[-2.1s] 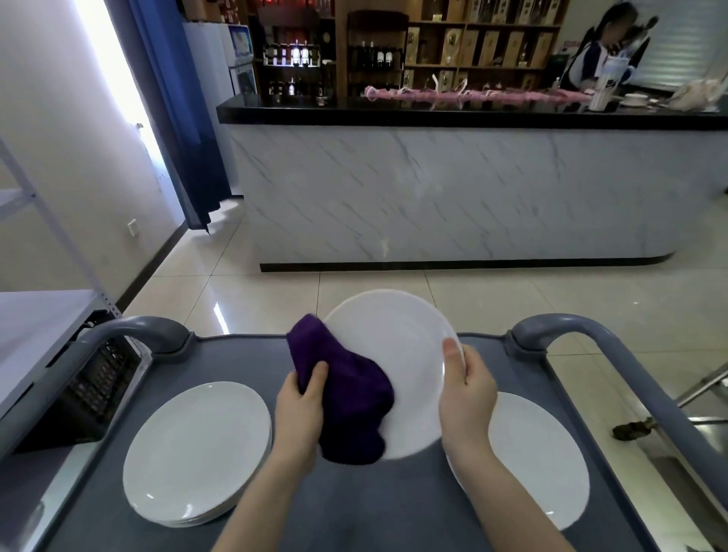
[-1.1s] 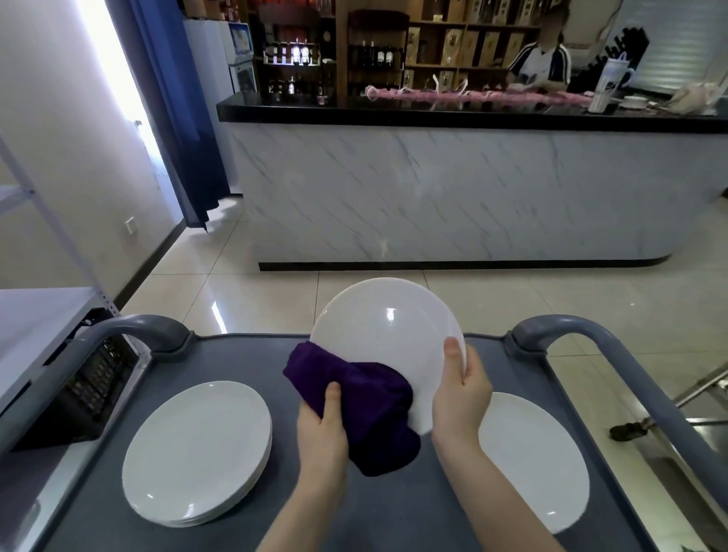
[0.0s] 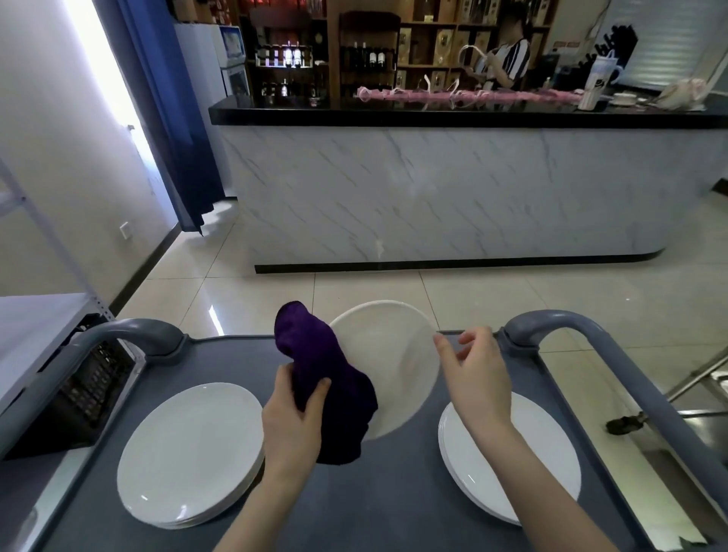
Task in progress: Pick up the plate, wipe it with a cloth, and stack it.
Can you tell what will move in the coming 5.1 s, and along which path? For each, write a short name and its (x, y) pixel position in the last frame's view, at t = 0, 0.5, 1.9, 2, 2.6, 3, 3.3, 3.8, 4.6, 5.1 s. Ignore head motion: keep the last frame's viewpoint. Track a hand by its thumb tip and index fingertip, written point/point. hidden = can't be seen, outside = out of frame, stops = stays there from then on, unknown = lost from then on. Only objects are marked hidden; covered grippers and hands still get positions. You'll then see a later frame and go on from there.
round white plate: (375, 369) (415, 365) (409, 370) (400, 371) (401, 369) (398, 404) (394, 385) (334, 396) (200, 439) (206, 444)
purple and grey cloth: (332, 385) (367, 396) (365, 393) (386, 399) (377, 410) (362, 396) (349, 439) stops
left hand: (325, 376)/(318, 366) (347, 444)/(343, 404) (357, 396)/(365, 384) (380, 401)/(384, 383) (367, 407)/(376, 395) (357, 389)/(356, 369) (338, 403)/(335, 395) (287, 391)/(276, 369) (136, 453)/(118, 425) (134, 457)/(129, 430)
right hand: (438, 333)/(455, 345) (389, 366)/(388, 382) (422, 380)/(411, 359) (415, 381)/(404, 363) (406, 383)/(396, 362) (406, 420)/(391, 399) (409, 424)/(385, 392) (360, 448)/(322, 422) (254, 432)/(251, 396) (255, 430)/(251, 397)

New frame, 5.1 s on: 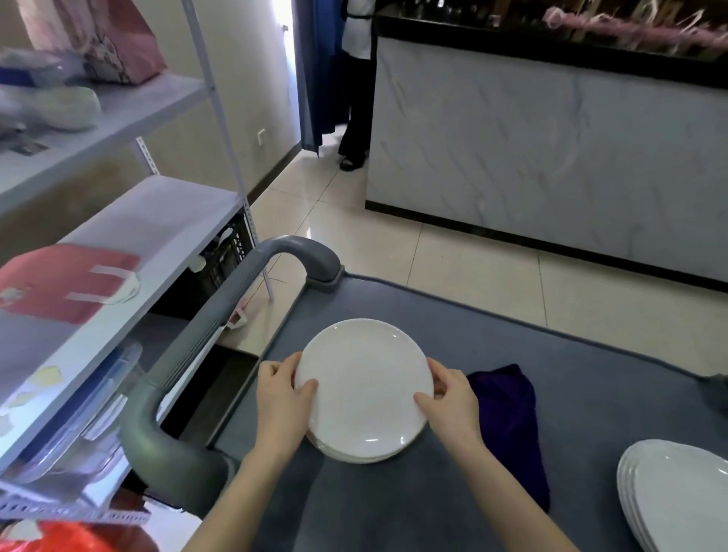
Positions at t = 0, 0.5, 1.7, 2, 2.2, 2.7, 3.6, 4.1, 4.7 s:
round white plate: (363, 387) (360, 388) (342, 383) stops
round white plate: (700, 512) (700, 512) (700, 512) (696, 534) (696, 535) (669, 495) (592, 454) (592, 464) (587, 424)
purple and grey cloth: (507, 430) (507, 430) (507, 430) (507, 430) (507, 430) (507, 430) (507, 430) (515, 416) (582, 440)
left hand: (310, 381)/(306, 352) (308, 382)/(303, 356) (683, 522)/(657, 468) (660, 525)/(664, 474) (663, 521)/(662, 464) (613, 468)/(626, 429) (503, 405)/(482, 362) (519, 383)/(520, 380) (627, 493)/(646, 462)
right hand: (422, 397)/(419, 361) (420, 398)/(421, 360) outside outside outside outside (680, 486)/(685, 444) (681, 496)/(687, 456) (665, 469)/(662, 427)

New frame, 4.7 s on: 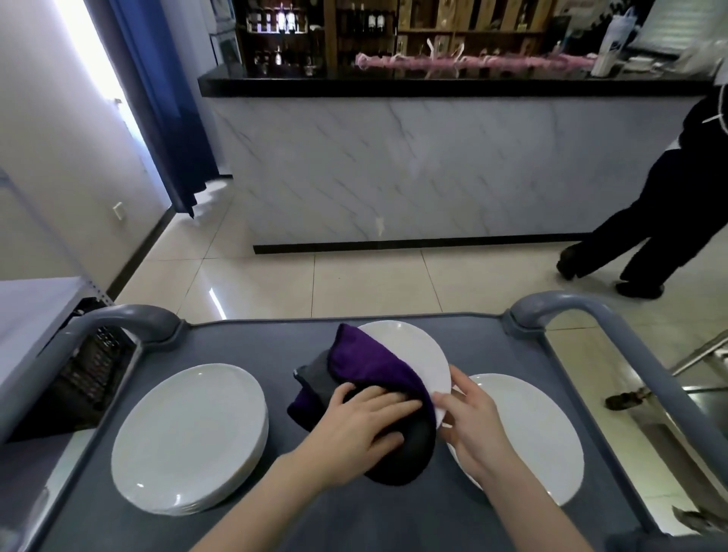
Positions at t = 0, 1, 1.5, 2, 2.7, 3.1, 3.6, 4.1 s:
round white plate: (391, 385) (385, 369) (385, 402) (409, 370) (388, 410) (393, 438) (411, 426) (399, 416)
purple and grey cloth: (366, 401) (359, 392) (368, 359) (368, 397) (361, 357) (362, 393) (358, 403) (346, 396)
left hand: (398, 429)/(418, 398) (415, 429)/(433, 386) (403, 370)/(405, 333) (374, 411)/(382, 374) (398, 356)/(418, 316) (377, 358)/(377, 352) (356, 357)/(359, 366) (346, 355)/(342, 355)
right hand: (430, 398)/(420, 366) (433, 378)/(425, 343) (436, 396)/(424, 353) (460, 380)/(455, 340) (433, 405)/(419, 355) (446, 413)/(412, 369) (432, 352)/(420, 339) (437, 359)/(430, 341)

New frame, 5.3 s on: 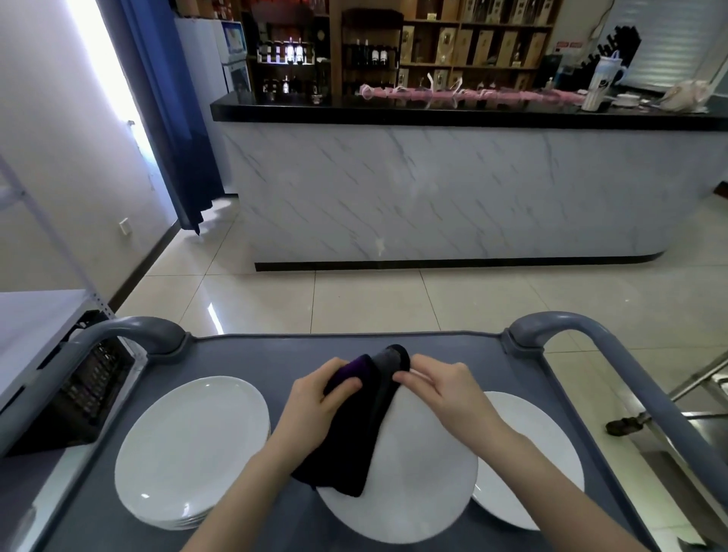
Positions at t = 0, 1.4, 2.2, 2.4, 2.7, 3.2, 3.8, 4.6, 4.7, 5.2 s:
round white plate: (396, 456) (385, 391) (391, 395) (394, 401) (393, 446) (385, 389) (392, 389) (403, 419) (392, 391) (397, 426)
purple and grey cloth: (351, 421) (346, 431) (353, 432) (347, 426) (353, 417) (339, 424) (349, 413) (352, 405) (354, 413) (340, 429)
left hand: (357, 379)/(358, 385) (318, 385)/(326, 391) (321, 393)/(329, 404) (328, 375)/(329, 388) (352, 372)/(346, 379) (314, 375)/(318, 391) (320, 369)/(327, 383) (340, 363)/(340, 373) (328, 368)/(332, 380) (333, 380)/(335, 391)
right hand: (396, 373)/(412, 388) (453, 366)/(444, 370) (458, 367)/(442, 395) (454, 356)/(451, 389) (411, 366)/(415, 386) (444, 353)/(434, 363) (453, 347)/(440, 377) (434, 343)/(445, 375) (451, 338)/(449, 374) (409, 354)/(408, 343)

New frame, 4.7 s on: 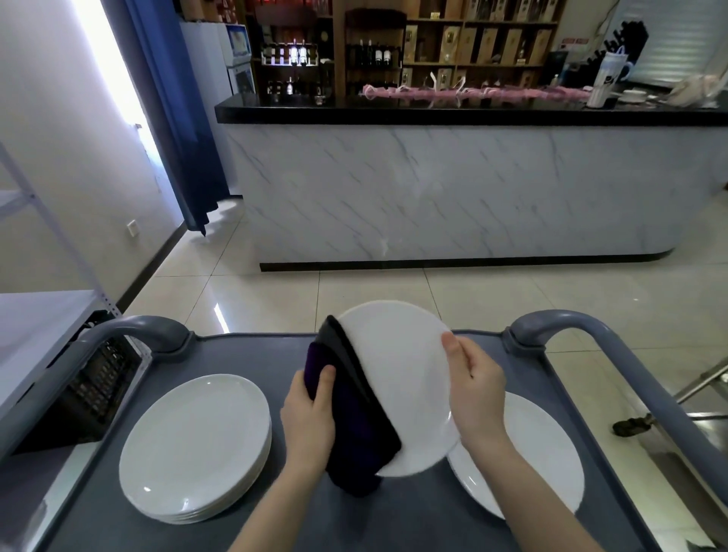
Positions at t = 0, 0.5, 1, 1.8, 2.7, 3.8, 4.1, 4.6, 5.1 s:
round white plate: (389, 388) (394, 423) (388, 373) (407, 423) (400, 403) (405, 412) (419, 386) (420, 386) (409, 393)
purple and grey cloth: (351, 410) (337, 423) (354, 427) (353, 432) (370, 420) (365, 380) (393, 404) (378, 384) (379, 386)
left hand: (326, 365)/(330, 378) (331, 377)/(332, 388) (327, 388)/(335, 397) (347, 397)/(348, 387) (372, 437)/(369, 405) (380, 394)/(380, 360) (417, 431)/(421, 386) (398, 392)/(401, 364) (385, 374)/(388, 348)
right hand: (447, 335)/(446, 371) (406, 351)/(404, 341) (456, 339)/(450, 379) (427, 338)/(438, 367) (392, 360)/(392, 381) (413, 390)/(396, 390) (435, 361)/(423, 380) (421, 379)/(403, 367) (406, 410)/(397, 376)

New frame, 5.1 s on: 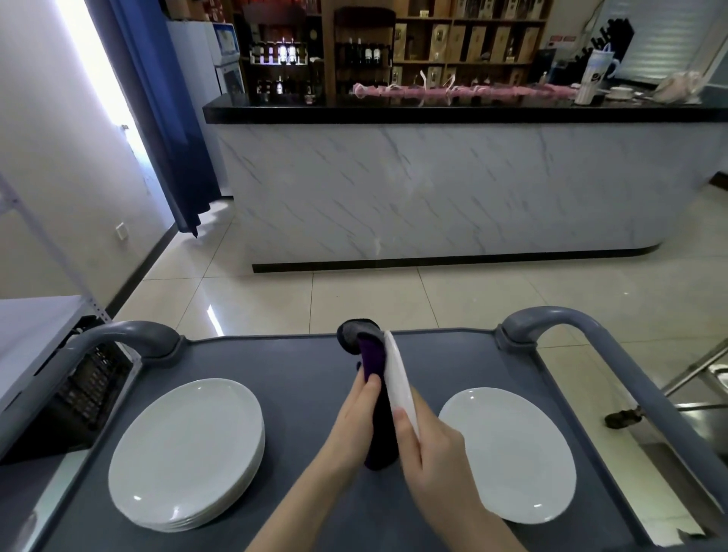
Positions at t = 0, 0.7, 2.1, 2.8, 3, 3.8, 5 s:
round white plate: (400, 394) (390, 397) (200, 430) (180, 442) (182, 442) (179, 448) (221, 436)
purple and grey cloth: (372, 387) (368, 409) (357, 425) stops
left hand: (377, 375)/(379, 349) (369, 395)/(374, 368) (143, 464)/(132, 421) (121, 470)/(116, 433) (123, 468)/(112, 436) (113, 476)/(108, 449) (461, 452)/(441, 411)
right hand: (398, 411)/(388, 377) (390, 414)/(376, 382) (266, 427)/(264, 381) (239, 442)/(245, 399) (241, 443)/(249, 399) (235, 442)/(230, 403) (536, 459)/(541, 431)

